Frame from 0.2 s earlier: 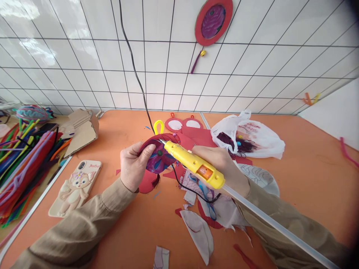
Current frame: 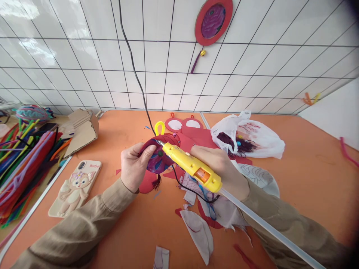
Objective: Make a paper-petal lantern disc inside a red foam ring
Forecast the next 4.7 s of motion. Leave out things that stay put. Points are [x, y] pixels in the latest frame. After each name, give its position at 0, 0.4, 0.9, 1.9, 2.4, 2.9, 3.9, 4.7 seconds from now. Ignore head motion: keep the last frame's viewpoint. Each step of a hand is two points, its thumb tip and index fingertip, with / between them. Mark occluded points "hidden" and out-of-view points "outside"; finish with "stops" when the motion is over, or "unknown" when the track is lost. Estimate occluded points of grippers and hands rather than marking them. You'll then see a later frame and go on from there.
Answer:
yellow hot glue gun: [192, 166] [193, 165] [191, 168] [223, 120] [138, 139] stops
red lantern disc with purple petals and yellow loop: [159, 154] [159, 154] [160, 154] [139, 134] [149, 143] [160, 153] [173, 167] [172, 164]
left hand: [158, 144]/[157, 152] [157, 144]/[157, 147] [158, 145]/[157, 152] [129, 123]/[130, 127] unknown
right hand: [185, 167]/[203, 169] [186, 165]/[204, 170] [183, 167]/[203, 171] [195, 129]/[195, 123] [147, 139]/[136, 130] unknown

